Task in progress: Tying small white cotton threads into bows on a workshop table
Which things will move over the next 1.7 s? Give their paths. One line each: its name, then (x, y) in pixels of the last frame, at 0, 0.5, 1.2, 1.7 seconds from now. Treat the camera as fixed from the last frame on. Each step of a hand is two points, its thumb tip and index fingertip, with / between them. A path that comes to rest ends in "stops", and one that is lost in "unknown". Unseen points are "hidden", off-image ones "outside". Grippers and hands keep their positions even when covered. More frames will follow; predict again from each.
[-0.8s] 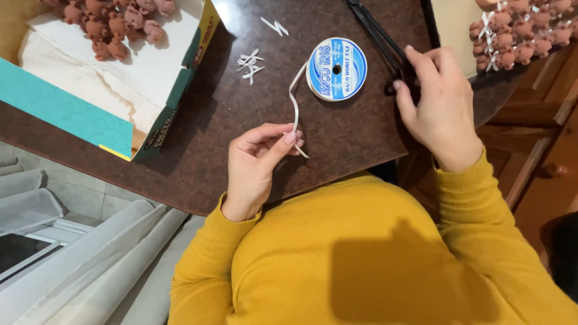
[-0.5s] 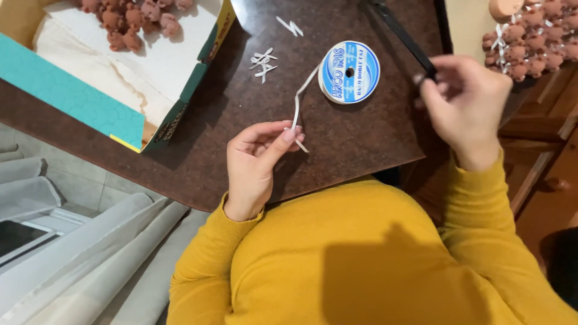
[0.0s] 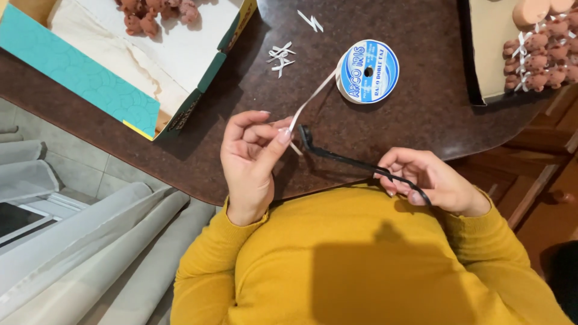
white ribbon strand: (300, 110) (304, 110) (307, 112) (312, 114)
left hand: (287, 134)/(263, 116) (290, 138)/(263, 117) (297, 144)/(274, 126) (299, 146)/(280, 127)
right hand: (408, 197)/(379, 178) (394, 196)/(372, 176) stops

